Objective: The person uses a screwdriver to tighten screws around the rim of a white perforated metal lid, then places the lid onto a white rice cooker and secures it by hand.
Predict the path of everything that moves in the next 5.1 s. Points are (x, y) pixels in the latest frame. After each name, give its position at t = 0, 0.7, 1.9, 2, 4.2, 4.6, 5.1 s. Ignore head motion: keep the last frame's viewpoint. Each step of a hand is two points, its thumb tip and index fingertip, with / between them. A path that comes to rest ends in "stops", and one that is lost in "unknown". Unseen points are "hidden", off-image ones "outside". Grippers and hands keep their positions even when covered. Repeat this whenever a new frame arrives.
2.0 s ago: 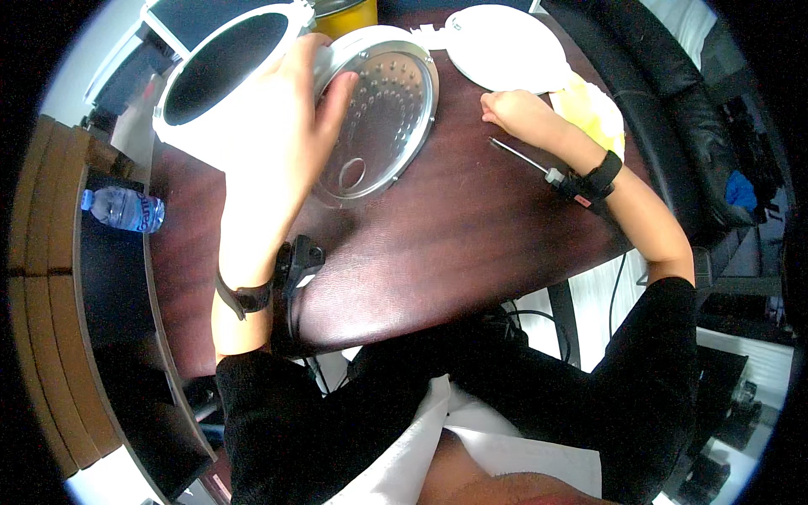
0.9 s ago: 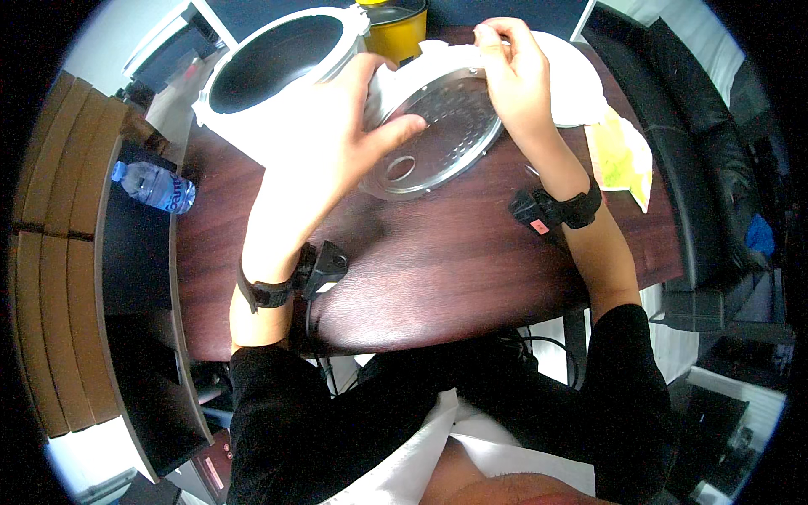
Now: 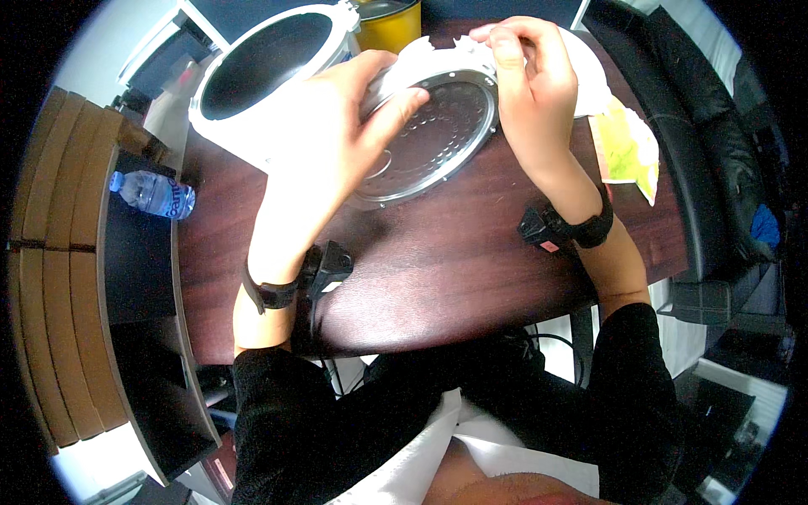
white-rimmed perforated metal lid: (423, 129) (435, 122) (394, 128) (394, 128) (396, 137) (403, 143) (405, 143)
left hand: (426, 99)/(391, 67) (422, 112)/(391, 87) (387, 82)/(364, 81) (388, 81)/(365, 82) (413, 96)/(387, 81) (418, 98)/(393, 83) (419, 98)/(396, 81)
right hand: (496, 34)/(494, 31) (510, 28)/(509, 24) (437, 73)/(448, 68) (439, 72)/(447, 67) (448, 79)/(449, 84) (461, 75)/(445, 98) (457, 75)/(452, 94)

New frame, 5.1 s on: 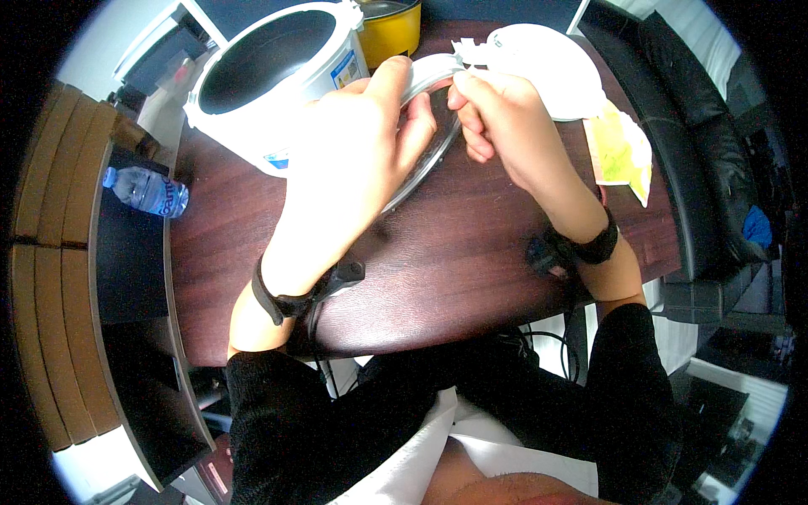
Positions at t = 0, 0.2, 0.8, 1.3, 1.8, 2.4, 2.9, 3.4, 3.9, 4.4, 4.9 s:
white-rimmed perforated metal lid: (409, 141) (408, 142) (408, 142) (408, 142) (408, 140) (399, 134) (386, 131) (394, 140) (395, 143) (379, 139) (373, 141)
gray-handled screwdriver: hidden hidden hidden hidden hidden (556, 186) (556, 186) (556, 186) (556, 186) (556, 186) (580, 198)
left hand: (425, 97)/(402, 80) (426, 98)/(403, 80) (422, 98)/(402, 79) (421, 96)/(401, 82) (416, 98)/(399, 79) (401, 84)/(380, 65) (318, 33)/(353, 72) (403, 107)/(378, 80) (414, 108)/(386, 86) (361, 93)/(340, 80) (344, 114)/(329, 78)
right hand: (461, 75)/(455, 94) (462, 81)/(458, 105) (457, 85)/(455, 106) (456, 80)/(455, 98) (449, 80)/(454, 94) (452, 69)/(458, 45) (451, 75)/(451, 55) (428, 94)/(438, 65) (425, 99)/(437, 68) (524, 127)/(534, 105) (576, 201)/(582, 190)

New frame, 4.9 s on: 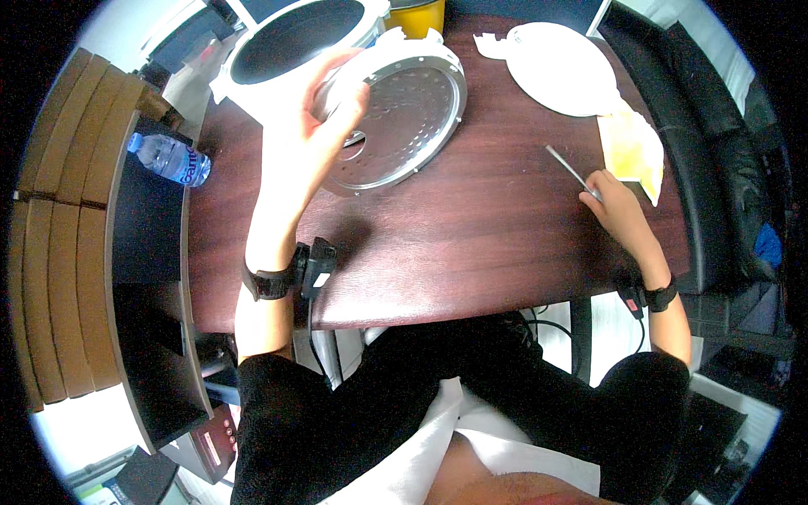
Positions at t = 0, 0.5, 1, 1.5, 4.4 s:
white-rimmed perforated metal lid: (391, 116) (428, 112) (436, 117) (435, 119) (440, 128)
gray-handled screwdriver: (590, 189) (584, 161) (559, 132) (558, 132) (548, 154)
left hand: (365, 89)/(353, 58) (420, 72)/(396, 48) (445, 79)/(426, 61) (444, 80)/(428, 60) (458, 91)/(435, 71)
right hand: (586, 193)/(592, 183) (573, 171)/(567, 158) (555, 159)/(554, 126) (558, 158)/(551, 123) (540, 158)/(564, 182)

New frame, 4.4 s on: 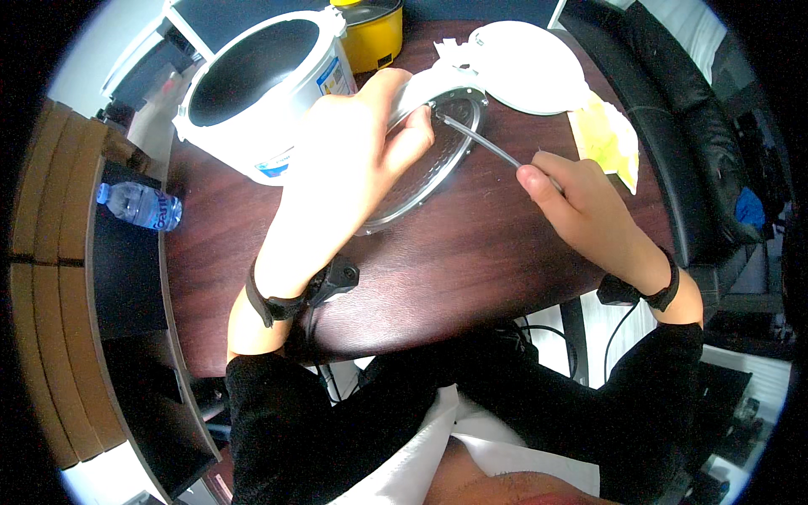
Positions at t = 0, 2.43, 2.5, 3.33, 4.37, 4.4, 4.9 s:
gray-handled screwdriver: (528, 170) (521, 138) (519, 137) (502, 154) (518, 156) (520, 154) (498, 207)
left hand: (430, 113)/(404, 92) (416, 107)/(394, 77) (414, 107)/(392, 79) (422, 108)/(397, 77) (433, 111)/(409, 83) (433, 111)/(409, 83) (427, 106)/(403, 93)
right hand: (519, 173)/(545, 193) (515, 147)/(554, 167) (516, 146)/(558, 166) (501, 159)/(526, 192) (516, 163)/(540, 188) (520, 161)/(548, 182) (490, 175)/(498, 240)

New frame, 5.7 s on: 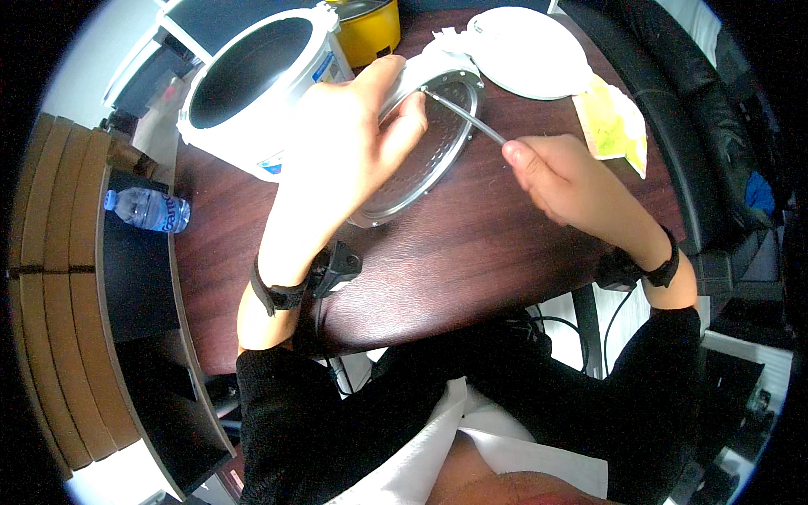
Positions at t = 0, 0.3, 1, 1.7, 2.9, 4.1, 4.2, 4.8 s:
gray-handled screwdriver: (505, 144) (495, 193) (513, 143) (502, 179) (503, 156) (514, 155) (526, 148) (497, 200)
left hand: (425, 99)/(401, 78) (424, 97)/(399, 79) (433, 104)/(408, 69) (428, 101)/(406, 78) (432, 102)/(406, 79) (438, 105)/(413, 87) (441, 106)/(417, 88) (433, 101)/(405, 94)
right hand: (505, 150)/(535, 187) (488, 156)/(496, 227) (512, 147)/(539, 172) (495, 161)/(503, 214) (501, 159)/(527, 195) (510, 163)/(530, 200) (521, 155)/(547, 179) (488, 170)/(496, 237)

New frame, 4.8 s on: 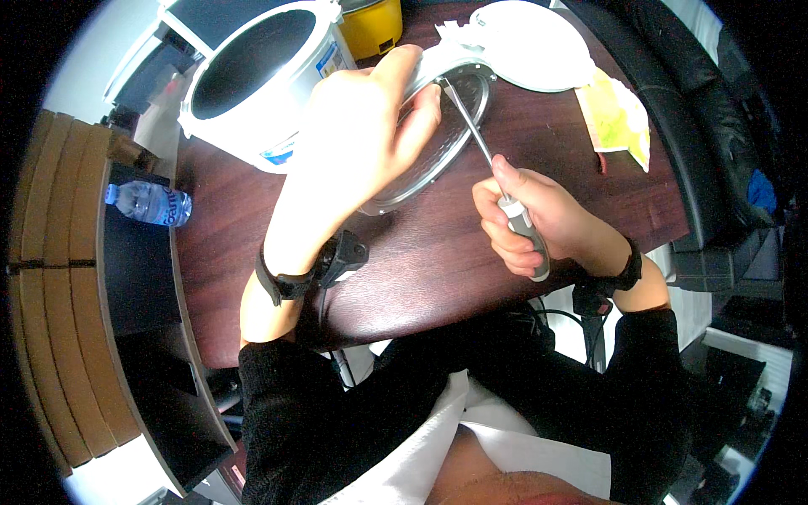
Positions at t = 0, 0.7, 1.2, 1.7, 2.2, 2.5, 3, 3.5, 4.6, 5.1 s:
white-rimmed perforated metal lid: (424, 134) (432, 127) (428, 121) (447, 113) (449, 113) (428, 120) (415, 128) (411, 134) (410, 134) (418, 121)
gray-handled screwdriver: (502, 187) (562, 77) (523, 98) (547, 91) (550, 92) (540, 95) (519, 112) (517, 108) (499, 183) (496, 181)
left hand: (439, 88)/(410, 82) (444, 97)/(410, 76) (426, 79)/(395, 68) (433, 95)/(409, 67) (439, 98)/(420, 69) (419, 95)/(397, 70) (414, 94)/(397, 69) (419, 92)/(401, 66) (415, 86)/(391, 73) (415, 84)/(389, 65)
right hand: (493, 158)/(502, 224) (532, 65)/(538, 95) (498, 93)/(485, 91) (515, 86)/(509, 82) (522, 82)/(515, 77) (539, 107)/(543, 117) (517, 116)/(549, 132) (517, 112)/(551, 131) (482, 140)/(501, 210) (479, 135)/(491, 201)

